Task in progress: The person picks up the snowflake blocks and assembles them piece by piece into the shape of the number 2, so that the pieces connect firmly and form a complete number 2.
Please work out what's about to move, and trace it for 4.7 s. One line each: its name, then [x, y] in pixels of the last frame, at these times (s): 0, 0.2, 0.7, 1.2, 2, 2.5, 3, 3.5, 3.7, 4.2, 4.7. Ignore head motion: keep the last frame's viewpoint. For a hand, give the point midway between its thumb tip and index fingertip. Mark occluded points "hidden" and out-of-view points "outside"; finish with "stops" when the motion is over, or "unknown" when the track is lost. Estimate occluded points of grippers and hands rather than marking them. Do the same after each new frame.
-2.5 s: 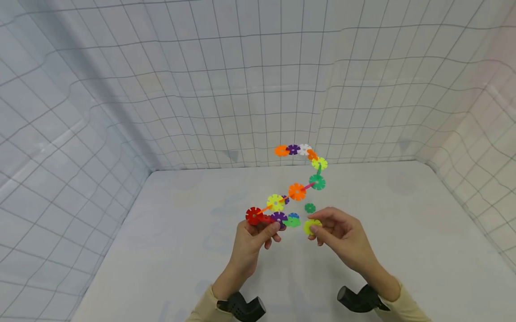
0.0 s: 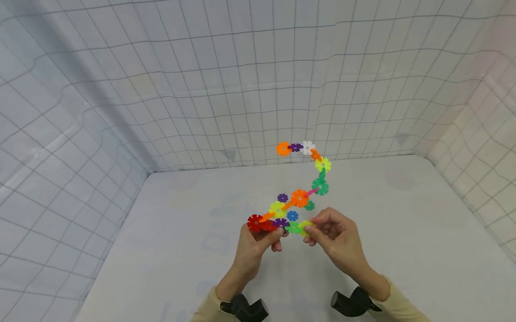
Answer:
multicolored snowflake block assembly: [300, 199] [300, 197] [301, 196] [295, 196] [274, 183] [274, 183] [274, 183] [277, 185] [278, 187] [283, 190] [283, 190]
light green snowflake block: [294, 228] [295, 227] [296, 226] [291, 224] [270, 211] [270, 211] [269, 211] [271, 214] [273, 215] [276, 218] [276, 219]
yellow snowflake block: [306, 228] [307, 227] [307, 225] [302, 223] [282, 210] [283, 210] [282, 210] [284, 213] [286, 214] [289, 218] [289, 219]
blue snowflake block: [292, 216] [292, 216] [292, 216] [292, 216] [294, 215] [297, 223] [305, 218] [308, 221] [309, 219] [305, 220] [310, 217]
left hand: [276, 228] [277, 228] [279, 226] [273, 223] [254, 213] [253, 213] [252, 214] [255, 215] [256, 216] stops
right hand: [300, 228] [301, 226] [302, 226] [297, 224] [283, 216] [288, 224] [296, 217] [302, 222] [303, 224] [300, 227] [305, 221]

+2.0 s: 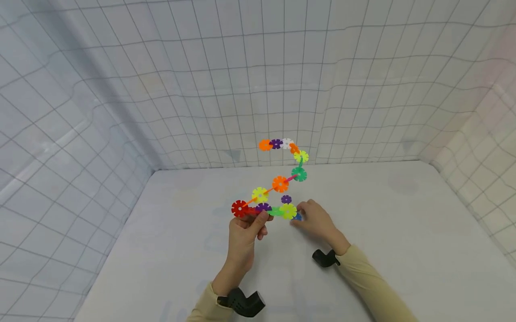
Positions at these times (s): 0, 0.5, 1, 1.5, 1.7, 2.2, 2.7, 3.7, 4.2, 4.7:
multicolored snowflake block assembly: [281, 184] [280, 184] [280, 184] [283, 186] [284, 188] [289, 191] stops
light green snowflake block: [276, 212] [275, 212] [275, 212] [277, 215] [279, 215] [282, 219] stops
yellow snowflake block: [288, 211] [288, 212] [288, 211] [290, 214] [292, 216] [295, 220] stops
blue snowflake block: [298, 216] [301, 225] [310, 220] [314, 223] [315, 221] [312, 222] [316, 219] [315, 222] stops
right hand: [287, 218] [292, 225] [301, 218] [308, 224] [309, 226] [307, 228] [311, 223] [310, 225] [311, 230] [308, 229]

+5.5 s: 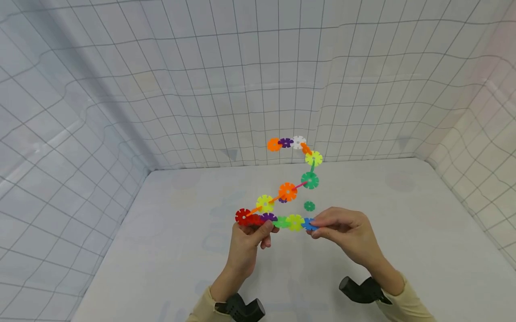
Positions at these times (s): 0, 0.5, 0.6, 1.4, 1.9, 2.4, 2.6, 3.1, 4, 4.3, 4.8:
multicolored snowflake block assembly: [288, 191] [288, 192] [287, 191] [278, 197] [275, 196] [256, 187] [258, 187] [260, 188] [261, 188] stops
light green snowflake block: [281, 223] [282, 223] [283, 221] [275, 229] [271, 227] [256, 216] [256, 217] [258, 219] stops
yellow snowflake block: [295, 222] [296, 222] [296, 220] [288, 226] [285, 225] [268, 212] [269, 212] [271, 215] stops
blue snowflake block: [309, 224] [308, 224] [308, 222] [300, 228] [297, 227] [282, 212] [283, 213] [284, 217] stops
teal green snowflake block: [310, 206] [310, 206] [310, 206] [310, 206] [310, 206] [310, 206] [310, 206] [310, 209] [309, 214] [310, 220] [308, 225]
left hand: [266, 222] [267, 224] [267, 223] [282, 229] [279, 227] [263, 216] [263, 216] [266, 220] stops
right hand: [306, 230] [305, 228] [304, 226] [296, 232] [293, 232] [301, 203] [302, 204] [303, 210] [303, 213] [303, 217] [302, 221]

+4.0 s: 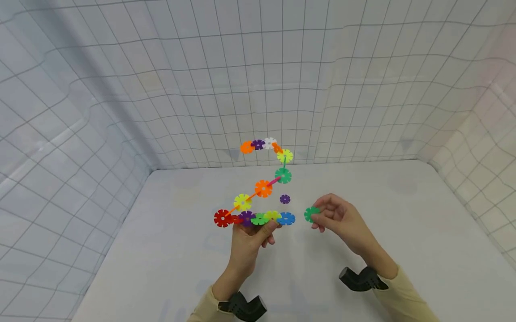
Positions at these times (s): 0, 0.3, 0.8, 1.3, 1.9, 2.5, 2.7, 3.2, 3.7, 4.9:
multicolored snowflake block assembly: [264, 189] [264, 189] [267, 190] [271, 192] [273, 196] [272, 196] [272, 196] [242, 182] [243, 182] [249, 183]
light green snowflake block: [260, 219] [260, 220] [262, 221] [265, 222] [267, 226] [267, 227] [266, 225] [240, 211] [241, 210] [245, 211]
yellow snowflake block: [272, 216] [273, 216] [275, 218] [278, 220] [280, 224] [280, 224] [279, 223] [252, 206] [253, 206] [257, 207]
blue snowflake block: [286, 218] [288, 219] [289, 221] [292, 223] [294, 227] [293, 228] [292, 226] [266, 207] [267, 208] [270, 210]
teal green snowflake block: [312, 215] [314, 220] [311, 225] [310, 227] [308, 230] [305, 229] [304, 228] [275, 208] stops
purple snowflake block: [285, 199] [285, 199] [285, 199] [285, 199] [285, 199] [285, 199] [285, 199] [285, 199] [284, 198] [305, 203]
left hand: [268, 220] [269, 220] [271, 222] [272, 223] [274, 226] [273, 227] [273, 226] [248, 210] [249, 210] [253, 212]
right hand: [306, 214] [305, 218] [304, 222] [304, 226] [302, 229] [299, 229] [298, 226] [289, 203] [276, 200] [298, 199]

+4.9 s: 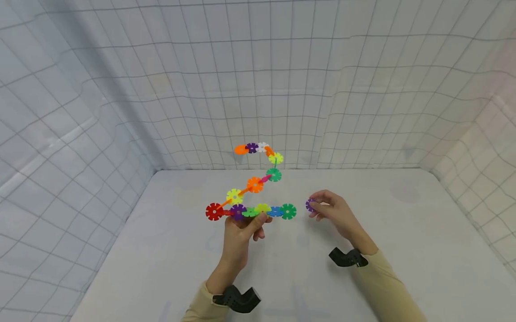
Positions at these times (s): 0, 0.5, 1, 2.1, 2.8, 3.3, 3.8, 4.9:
multicolored snowflake block assembly: [255, 185] [257, 186] [262, 188] stops
light green snowflake block: [250, 213] [251, 212] [254, 214] [256, 215] [256, 216] stops
yellow snowflake block: [262, 209] [263, 210] [267, 212] [268, 214] stops
blue snowflake block: [275, 212] [276, 213] [279, 216] [281, 219] stops
teal green snowflake block: [288, 211] [289, 213] [292, 217] [294, 220] stops
purple snowflake block: [310, 206] [315, 217] [316, 220] [315, 220] [314, 223] stops
left hand: [258, 214] [260, 216] [262, 218] [264, 219] stops
right hand: [301, 203] [307, 218] [308, 225] [310, 222] [309, 228] [309, 229] [309, 229] [305, 228]

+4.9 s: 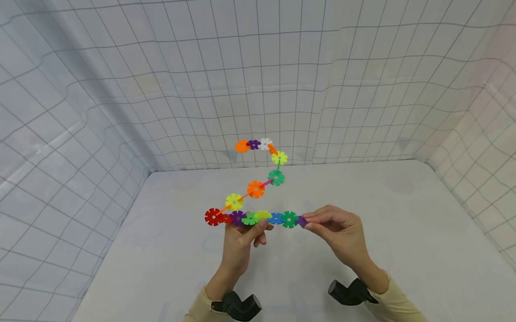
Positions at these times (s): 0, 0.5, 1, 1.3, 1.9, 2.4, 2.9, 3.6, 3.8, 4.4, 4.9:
multicolored snowflake block assembly: [256, 190] [258, 190] [261, 190] [261, 191] [261, 196] [265, 208] stops
light green snowflake block: [250, 218] [254, 218] [254, 218] [255, 216] [258, 216] [261, 222] [263, 222] [265, 222] [266, 222] [265, 225] [262, 226]
yellow snowflake block: [263, 216] [266, 214] [267, 213] [267, 212] [268, 213] [270, 220] [271, 221] [273, 222] [274, 222] [273, 224] [270, 227]
left hand: [259, 221] [262, 221] [265, 221] [265, 220] [265, 219] [265, 223] [268, 225] [270, 227] [271, 228] [274, 229] [281, 232]

